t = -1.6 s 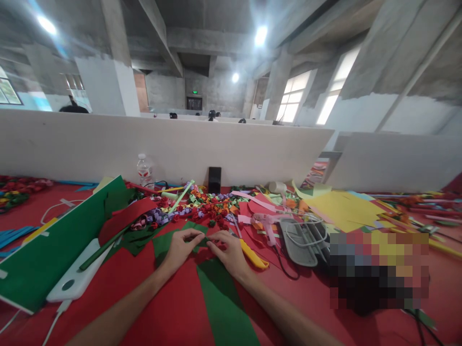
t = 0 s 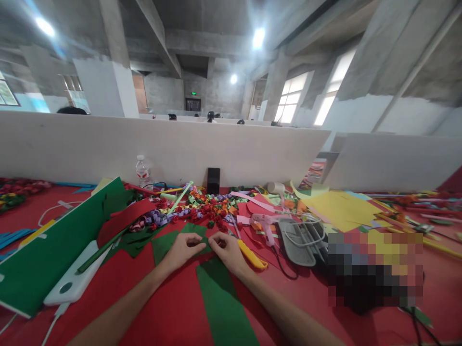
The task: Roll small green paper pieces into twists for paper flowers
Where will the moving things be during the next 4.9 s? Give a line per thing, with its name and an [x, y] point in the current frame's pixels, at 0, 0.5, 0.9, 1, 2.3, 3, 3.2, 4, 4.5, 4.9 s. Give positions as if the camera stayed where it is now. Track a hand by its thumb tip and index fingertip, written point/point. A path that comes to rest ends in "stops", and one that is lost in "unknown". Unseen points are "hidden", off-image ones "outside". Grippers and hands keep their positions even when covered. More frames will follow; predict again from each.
small green paper piece: [206, 246] [205, 246] [200, 236] [194, 236] [196, 234] [202, 237] [200, 238] [201, 236] [202, 237] [202, 240]
left hand: [206, 244]/[205, 244] [204, 237]/[205, 243] [196, 228]/[196, 232] [190, 223]/[190, 225] [202, 236]/[199, 234] [206, 242]/[205, 239] [205, 240]/[202, 245] [204, 237]/[203, 241] [205, 238]/[203, 239] [208, 242]/[206, 245]
right hand: [209, 239]/[209, 245] [209, 239]/[208, 244] [216, 234]/[215, 239] [217, 232]/[217, 238] [204, 248]/[203, 246] [214, 237]/[213, 238] [213, 237]/[211, 235] [215, 235]/[212, 231] [215, 235]/[213, 230] [212, 238]/[210, 240]

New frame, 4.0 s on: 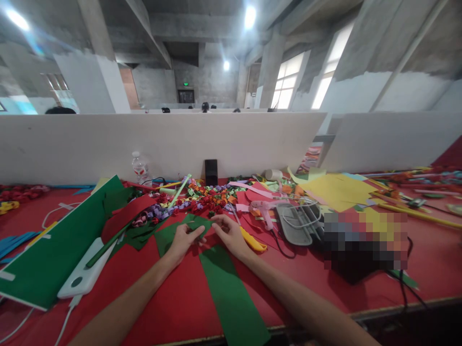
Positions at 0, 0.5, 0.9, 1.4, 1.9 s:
yellow utility knife: [251, 240] [251, 240] [251, 240] [251, 240] [241, 229]
left hand: [205, 226]/[204, 230] [206, 227]/[205, 228] [208, 230]/[207, 233] [206, 228]/[195, 237] [211, 228]/[210, 218]
right hand: [215, 224]/[212, 220] [215, 224]/[214, 219] [212, 226]/[211, 228] [211, 230]/[209, 230] [240, 230]/[238, 224]

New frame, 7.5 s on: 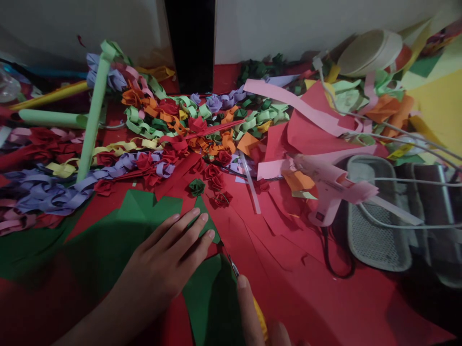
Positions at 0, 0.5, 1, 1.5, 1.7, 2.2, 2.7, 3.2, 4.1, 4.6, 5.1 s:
small green paper piece: [206, 221] [206, 222] [207, 226] [188, 280] [185, 324] [189, 301] [190, 303] [175, 322] [190, 320] [196, 317] [192, 308]
yellow utility knife: hidden hidden [306, 293] outside stops
left hand: [197, 252]/[213, 236] [194, 252]/[214, 237] [194, 250]/[214, 235] [170, 275]/[179, 266] [169, 310]/[180, 290] [178, 306]/[176, 291] [186, 305]/[190, 280] [167, 322]/[177, 284] [180, 333]/[189, 293] [189, 332]/[195, 291] [171, 335]/[186, 287]

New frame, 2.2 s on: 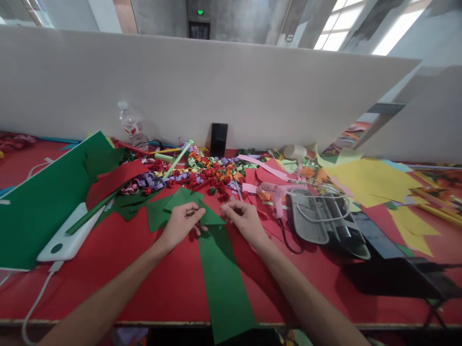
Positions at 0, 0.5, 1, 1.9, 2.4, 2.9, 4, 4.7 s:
left hand: [206, 210]/[203, 216] [208, 214]/[209, 214] [204, 208]/[204, 212] [207, 214]/[208, 216] [210, 216]/[211, 217] [205, 211]/[208, 213] [207, 211]/[197, 218] [211, 218]/[208, 208]
right hand: [222, 207]/[221, 214] [226, 208]/[221, 196] [220, 218]/[209, 212] [217, 220]/[215, 223] [217, 214]/[216, 217] [219, 211]/[218, 216] [216, 218]/[214, 219] [214, 214]/[218, 213]

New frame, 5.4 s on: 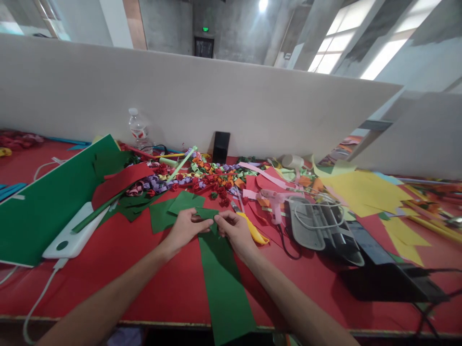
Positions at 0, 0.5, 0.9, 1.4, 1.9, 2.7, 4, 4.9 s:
left hand: [216, 220]/[210, 216] [214, 221]/[209, 215] [216, 220]/[206, 219] [214, 218]/[210, 213] [215, 221]/[212, 215] [214, 221]/[214, 221] [210, 214]/[211, 217] [210, 213]/[210, 220]
right hand: [217, 216]/[217, 220] [217, 214]/[216, 220] [217, 215]/[216, 220] [213, 217]/[214, 222] [216, 215]/[217, 221] [218, 218]/[215, 209] [218, 226]/[210, 223] [210, 223]/[212, 230]

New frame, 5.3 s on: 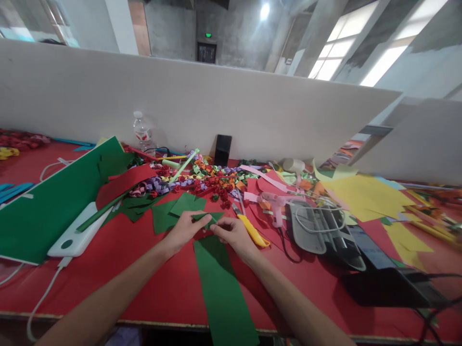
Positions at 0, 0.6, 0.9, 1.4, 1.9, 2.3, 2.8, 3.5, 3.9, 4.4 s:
left hand: [212, 216]/[212, 223] [212, 217]/[213, 222] [212, 216]/[212, 222] [212, 218]/[209, 225] [213, 219]/[208, 227] [213, 221]/[207, 227] [215, 222]/[206, 228] [217, 224]/[211, 231] [216, 223]/[207, 228] [214, 218]/[210, 225]
right hand: [211, 225]/[215, 232] [211, 224]/[215, 232] [212, 223]/[214, 235] [216, 217]/[220, 229] [215, 219]/[218, 226] [214, 219]/[218, 227] [214, 218]/[215, 219] [215, 218]/[215, 221] [214, 219]/[216, 220] [214, 221]/[219, 229]

